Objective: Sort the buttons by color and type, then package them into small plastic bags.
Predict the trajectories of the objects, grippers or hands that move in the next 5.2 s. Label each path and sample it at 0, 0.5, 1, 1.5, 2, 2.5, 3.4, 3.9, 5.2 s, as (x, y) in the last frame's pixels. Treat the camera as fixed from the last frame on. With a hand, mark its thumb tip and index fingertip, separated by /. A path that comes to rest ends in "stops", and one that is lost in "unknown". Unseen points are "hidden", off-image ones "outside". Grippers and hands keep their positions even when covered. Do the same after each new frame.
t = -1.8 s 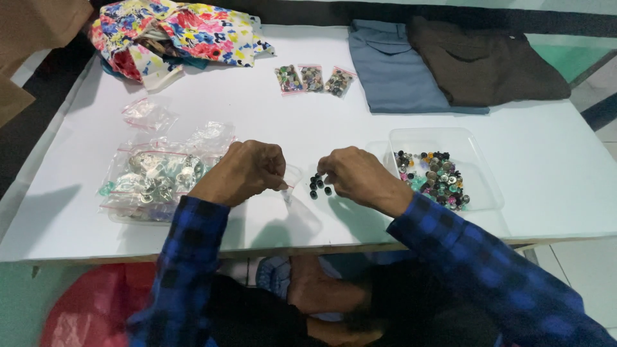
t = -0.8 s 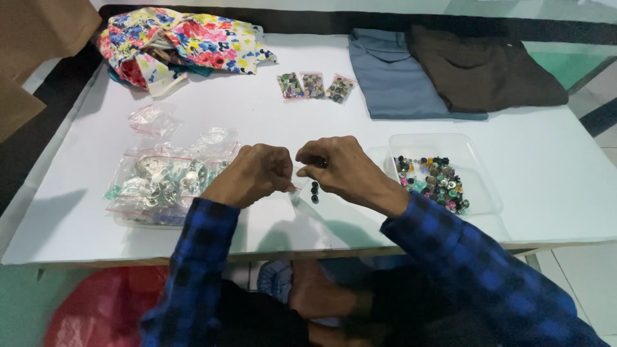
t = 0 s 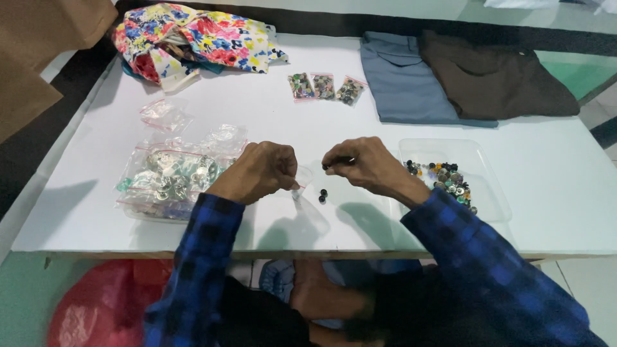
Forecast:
small clear zip bag: (301, 195) (303, 195) (302, 194) (305, 193) (314, 177) (322, 170) (315, 163) (313, 170) (317, 167)
pair of black buttons: (323, 196) (323, 196) (333, 182) (327, 168) hidden hidden hidden hidden hidden
left hand: (292, 186)/(294, 181) (292, 183)/(292, 178) (295, 185)/(295, 178) (297, 184)/(298, 177) (318, 166)/(297, 135) (317, 179)/(300, 152) (308, 177)/(284, 148) (311, 177)/(294, 158) (301, 180)/(308, 177)
right hand: (328, 169)/(324, 164) (329, 181)/(325, 174) (333, 184)/(325, 180) (319, 176)/(307, 153) (319, 175)/(324, 142) (331, 151)/(330, 145) (329, 151)/(328, 148) (326, 155)/(326, 154) (328, 155)/(336, 142)

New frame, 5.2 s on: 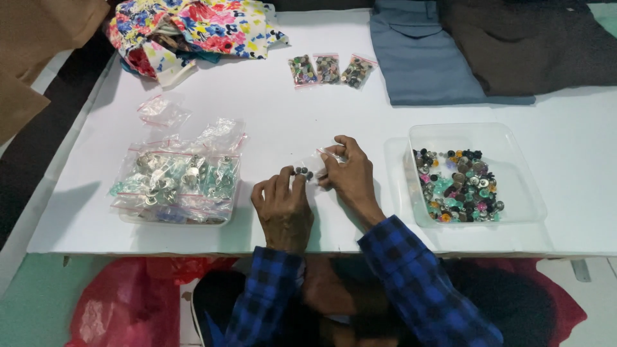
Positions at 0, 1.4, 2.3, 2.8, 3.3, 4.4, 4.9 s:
small clear zip bag: (311, 168) (305, 164) (184, 188) (189, 194) (193, 197) stops
left hand: (296, 182)/(303, 179) (298, 176)/(293, 163) (165, 209)/(154, 198) (193, 209)/(173, 208) (207, 208)/(176, 203) (412, 187)/(434, 168) (400, 192)/(427, 183)
right hand: (323, 154)/(334, 138) (314, 160)/(323, 154) (190, 162)/(199, 161) (191, 168)/(185, 156) (195, 167)/(189, 143) (435, 173)/(427, 167) (449, 183)/(442, 180)

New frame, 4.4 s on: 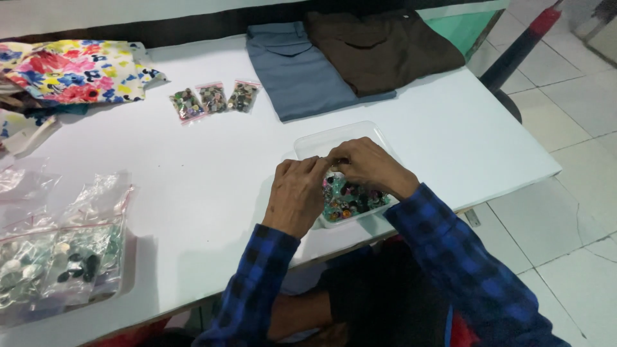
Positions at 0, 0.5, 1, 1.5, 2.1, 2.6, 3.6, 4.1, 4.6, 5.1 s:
round black button: hidden hidden hidden hidden hidden (334, 158) (335, 155) (334, 158) (326, 147) (277, 177)
round black button: hidden hidden hidden hidden hidden hidden hidden (345, 150) (332, 144) (282, 175)
left hand: (318, 183)/(330, 162) (310, 190)/(331, 175) (332, 173)/(336, 160) (333, 157)/(335, 148) (332, 160)/(337, 153) (334, 165)/(338, 157) (332, 160)/(337, 154) (333, 164)/(337, 157) (322, 151)/(325, 146) (229, 209)/(228, 202)
right hand: (333, 165)/(327, 162) (346, 171)/(343, 170) (351, 161)/(338, 155) (368, 159)/(359, 155) (362, 181)/(354, 179) (357, 161)/(347, 150) (347, 160)/(343, 157) (345, 154)/(340, 143) (335, 146)/(323, 141) (244, 202)/(237, 203)

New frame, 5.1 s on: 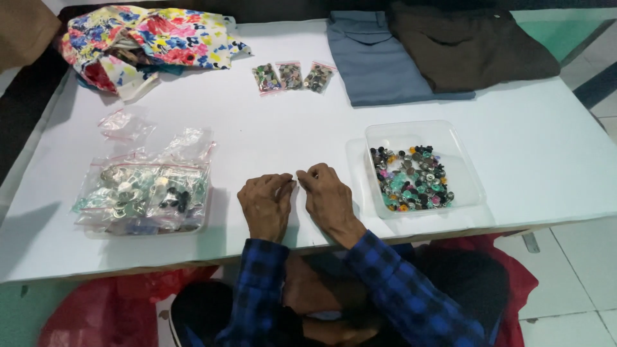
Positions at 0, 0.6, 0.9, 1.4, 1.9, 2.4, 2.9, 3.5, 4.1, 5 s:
round black button: (344, 162) (290, 183) (289, 183) (290, 186) (288, 189) (291, 192) (297, 191) stops
round black button: (350, 160) (297, 181) (296, 181) (298, 183) (296, 185) (300, 188) (304, 189) (308, 193) stops
left hand: (291, 184)/(290, 178) (287, 188)/(289, 180) (286, 189)/(288, 181) (284, 191)/(287, 183) (286, 194)/(289, 186) (292, 199)/(291, 189) (297, 197)/(296, 188) (298, 195)/(295, 182) (358, 195)/(347, 166) (365, 168)/(382, 153)
right hand: (307, 180)/(300, 179) (296, 186)/(293, 179) (295, 186)/(291, 176) (296, 190)/(292, 175) (297, 193)/(295, 181) (297, 195)/(296, 183) (303, 195)/(300, 183) (313, 196)/(309, 177) (383, 179)/(373, 161) (385, 177)/(384, 176)

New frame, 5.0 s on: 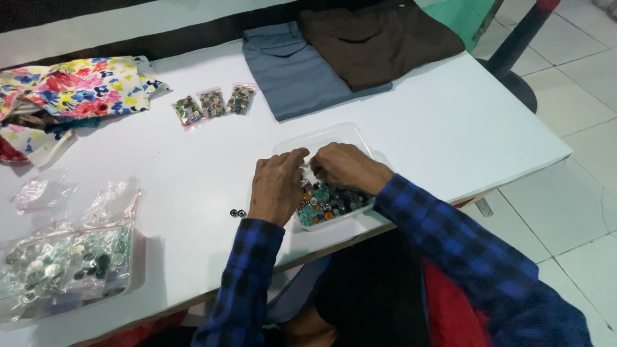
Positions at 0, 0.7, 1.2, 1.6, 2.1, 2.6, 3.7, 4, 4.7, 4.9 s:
round black button: hidden hidden hidden hidden (308, 161) (315, 163) (241, 215) (238, 216) (234, 215) (234, 214)
round black button: hidden hidden hidden hidden (321, 155) (321, 163) (250, 215) stops
left hand: (296, 172)/(308, 155) (305, 175)/(308, 175) (301, 165)/(309, 157) (299, 161)/(300, 150) (312, 164)/(310, 152) (311, 164)/(314, 160) (238, 220)/(234, 216) (239, 223)/(234, 217) (236, 224)/(231, 208) (235, 225)/(232, 209)
right hand: (318, 176)/(319, 175) (317, 171)/(301, 171) (320, 169)/(321, 170) (313, 179)/(307, 175) (321, 156)/(320, 155) (322, 172)/(315, 159) (245, 224)/(244, 217) (245, 223)/(248, 206) (246, 221)/(247, 198) (244, 223)/(242, 205)

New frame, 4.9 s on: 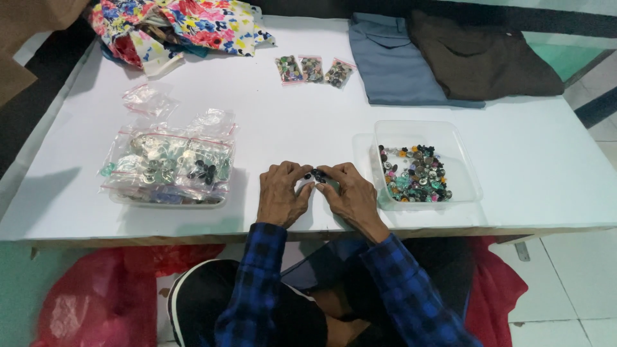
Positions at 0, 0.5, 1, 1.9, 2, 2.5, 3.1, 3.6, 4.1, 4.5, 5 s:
round black button: (319, 173) (321, 173) (319, 172) (333, 179) stops
round black button: (308, 175) (307, 175) (307, 174) (322, 183) stops
small dark button: hidden hidden hidden hidden hidden hidden hidden hidden (427, 143) (412, 133) (323, 194)
small dark button: hidden hidden hidden hidden hidden hidden hidden (421, 147) (441, 143) (436, 137) (337, 196)
left hand: (311, 184)/(311, 169) (309, 184)/(310, 170) (307, 182)/(311, 169) (373, 164)/(378, 156) (400, 164)/(411, 157) (395, 175)/(413, 150) (405, 145)/(429, 134) (405, 151)/(422, 142) (424, 151)/(432, 135) (412, 135)/(413, 129) (321, 197)/(324, 194)
right hand: (320, 185)/(321, 169) (320, 184)/(320, 167) (320, 182)/(318, 166) (411, 163)/(404, 152) (437, 152)/(430, 150) (448, 165)/(433, 160) (437, 157)/(431, 157) (429, 156)/(423, 157) (441, 154)/(430, 147) (442, 143)/(436, 131) (340, 201)/(337, 193)

